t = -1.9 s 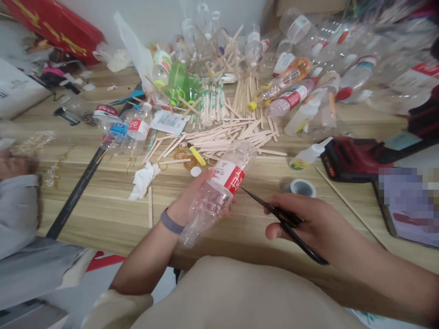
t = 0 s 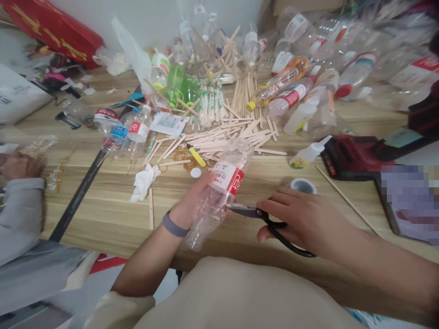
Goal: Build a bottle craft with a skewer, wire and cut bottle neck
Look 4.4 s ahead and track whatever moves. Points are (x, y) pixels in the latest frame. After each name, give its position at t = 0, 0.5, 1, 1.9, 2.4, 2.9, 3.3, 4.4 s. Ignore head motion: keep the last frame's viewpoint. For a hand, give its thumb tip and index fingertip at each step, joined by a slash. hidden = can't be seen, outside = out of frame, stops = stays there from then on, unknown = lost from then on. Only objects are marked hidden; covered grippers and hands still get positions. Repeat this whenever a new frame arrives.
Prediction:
clear plastic bottle with red label: (221, 190) (221, 187) (224, 192) (216, 179) (215, 179) (215, 180) (217, 180) (221, 184)
black scissors: (266, 218) (268, 212) (269, 211) (255, 226) (266, 215) (270, 214) (272, 216) (268, 226)
left hand: (217, 172)/(230, 185) (216, 170)/(229, 183) (221, 173)/(235, 183) (204, 161)/(230, 184) (203, 166)/(228, 182) (205, 164)/(227, 180) (207, 166)/(227, 181) (216, 170)/(231, 187)
right hand: (255, 229)/(261, 216) (255, 221)/(262, 208) (258, 214)/(262, 206) (238, 235)/(247, 225) (253, 230)/(258, 207) (254, 233)/(259, 205) (258, 234)/(261, 207) (248, 237)/(261, 224)

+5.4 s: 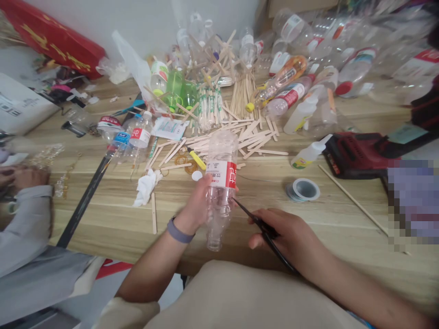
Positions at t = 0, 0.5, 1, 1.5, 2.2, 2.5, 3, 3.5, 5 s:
clear plastic bottle with red label: (221, 185) (215, 176) (237, 208) (230, 205) (224, 200) (223, 199) (223, 196) (223, 196) (222, 205)
black scissors: (265, 229) (289, 218) (273, 186) (260, 187) (270, 226) (268, 224) (266, 224) (266, 225) (268, 232)
left hand: (212, 169)/(231, 186) (221, 192)/(225, 166) (238, 208)/(233, 188) (233, 188)/(238, 171) (225, 181)/(224, 163) (224, 180)/(223, 162) (224, 179)/(219, 160) (225, 181)/(217, 160) (223, 181)/(232, 167)
right hand: (244, 236)/(254, 232) (267, 222)/(272, 213) (259, 181)/(255, 180) (242, 191)/(245, 181) (310, 221)/(252, 234) (310, 213)/(252, 233) (290, 205)/(253, 235) (288, 205)/(255, 236) (277, 241)/(253, 237)

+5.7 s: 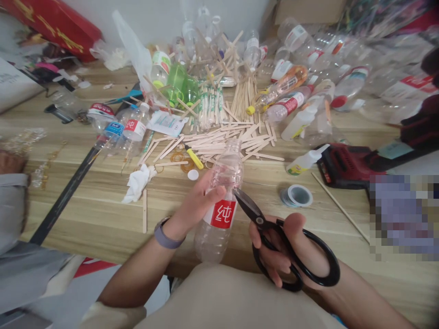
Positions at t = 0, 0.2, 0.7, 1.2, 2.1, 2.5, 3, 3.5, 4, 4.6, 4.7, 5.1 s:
clear plastic bottle with red label: (220, 207) (221, 206) (221, 208) (218, 212) (219, 212) (219, 209) (219, 206) (220, 207) (217, 214) (212, 218) stops
black scissors: (271, 233) (272, 234) (271, 233) (272, 234) (272, 238) (272, 234) (268, 233) (267, 232) (272, 237) (308, 237) (305, 238) (276, 240)
left hand: (225, 187)/(228, 168) (228, 188)/(227, 166) (225, 185)/(231, 169) (227, 186)/(239, 178) (228, 188)/(234, 173) (228, 187)/(231, 169) (226, 187)/(226, 166) (226, 183)/(229, 167) (227, 186)/(239, 180) (220, 186)/(242, 188) (220, 185)/(242, 188) (227, 189)/(240, 184)
right hand: (298, 214)/(254, 247) (296, 213)/(255, 248) (300, 220)/(255, 245) (296, 231)/(253, 248) (320, 241)/(254, 249) (315, 222)/(253, 245) (298, 212)/(251, 246) (298, 216)/(251, 244) (300, 218)/(256, 248) (372, 238)/(286, 248) (381, 247)/(283, 251) (326, 242)/(258, 257)

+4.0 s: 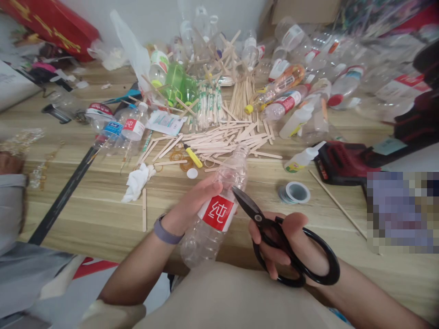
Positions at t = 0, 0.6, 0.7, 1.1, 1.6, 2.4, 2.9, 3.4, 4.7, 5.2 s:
clear plastic bottle with red label: (216, 210) (211, 214) (212, 213) (213, 214) (216, 211) (215, 223) (214, 234) (215, 228) (214, 220) (214, 223)
black scissors: (270, 231) (305, 231) (302, 232) (274, 234) (275, 230) (283, 234) (292, 237) (299, 223) (278, 207) (278, 207)
left hand: (226, 182)/(237, 177) (219, 183)/(241, 185) (219, 182)/(241, 185) (226, 185)/(239, 181) (229, 187)/(239, 179) (234, 198)/(248, 198) (234, 207)/(246, 219) (231, 199)/(244, 213) (231, 188)/(239, 207) (231, 192)/(244, 212)
right hand: (297, 211)/(255, 243) (365, 229)/(284, 243) (374, 238)/(281, 246) (322, 234)/(256, 251) (303, 207)/(263, 249) (307, 220)/(275, 258) (313, 234)/(287, 264) (291, 243)/(284, 208) (268, 212)/(281, 202) (271, 212)/(275, 198)

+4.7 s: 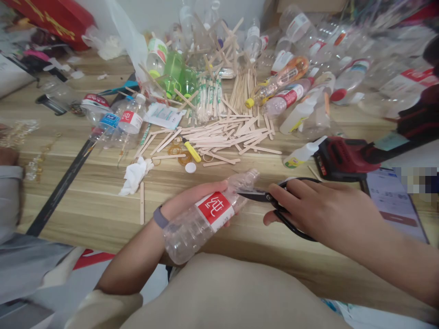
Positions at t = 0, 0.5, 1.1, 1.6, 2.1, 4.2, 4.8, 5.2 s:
clear plastic bottle with red label: (211, 214) (211, 217) (210, 217) (212, 219) (211, 220) (212, 231) (214, 204) (220, 209)
black scissors: (276, 201) (275, 201) (278, 203) (277, 198) (276, 199) (275, 204) (275, 222) (292, 201)
left hand: (229, 182)/(237, 201) (230, 187)/(241, 206) (229, 187)/(241, 205) (230, 188)/(241, 208) (229, 191)/(241, 211) (236, 207)/(245, 225) (223, 178)/(236, 178) (231, 183)/(239, 172)
right hand: (265, 206)/(279, 197) (269, 206)/(273, 192) (268, 213)/(273, 192) (273, 201)/(276, 190) (269, 203)/(273, 188) (270, 218)/(270, 199) (281, 222)/(265, 210) (246, 203)/(246, 193)

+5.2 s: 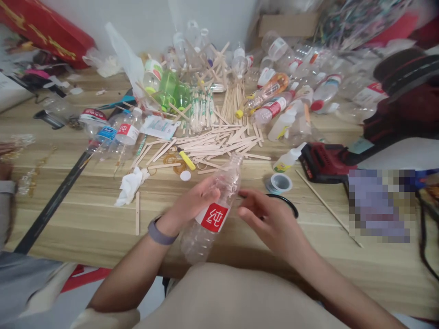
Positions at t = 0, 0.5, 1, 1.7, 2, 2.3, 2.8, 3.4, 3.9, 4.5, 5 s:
clear plastic bottle with red label: (213, 214) (212, 209) (216, 212) (211, 208) (208, 203) (207, 196) (213, 188) (214, 177) (184, 163) (197, 168) (222, 178)
black scissors: (281, 203) (281, 203) (281, 203) (281, 203) (263, 204) (263, 202) (271, 191) (271, 191) (267, 193) (268, 191) (254, 180)
left hand: (222, 188)/(230, 178) (222, 188)/(227, 177) (226, 195)/(229, 177) (219, 185)/(227, 174) (210, 176)/(221, 170) (206, 171)/(215, 166) (200, 167)/(210, 162) (216, 183)/(223, 178) (177, 162)/(199, 164) (185, 159)/(209, 165) (210, 178)/(241, 180)
right hand: (237, 206)/(238, 197) (223, 192)/(224, 194) (223, 194)/(232, 201) (229, 195)/(226, 197) (275, 210)/(272, 201) (278, 210)/(272, 200) (222, 214)/(222, 186) (231, 207)/(223, 180) (275, 197)/(268, 192) (269, 197)/(269, 185) (255, 186)/(257, 182)

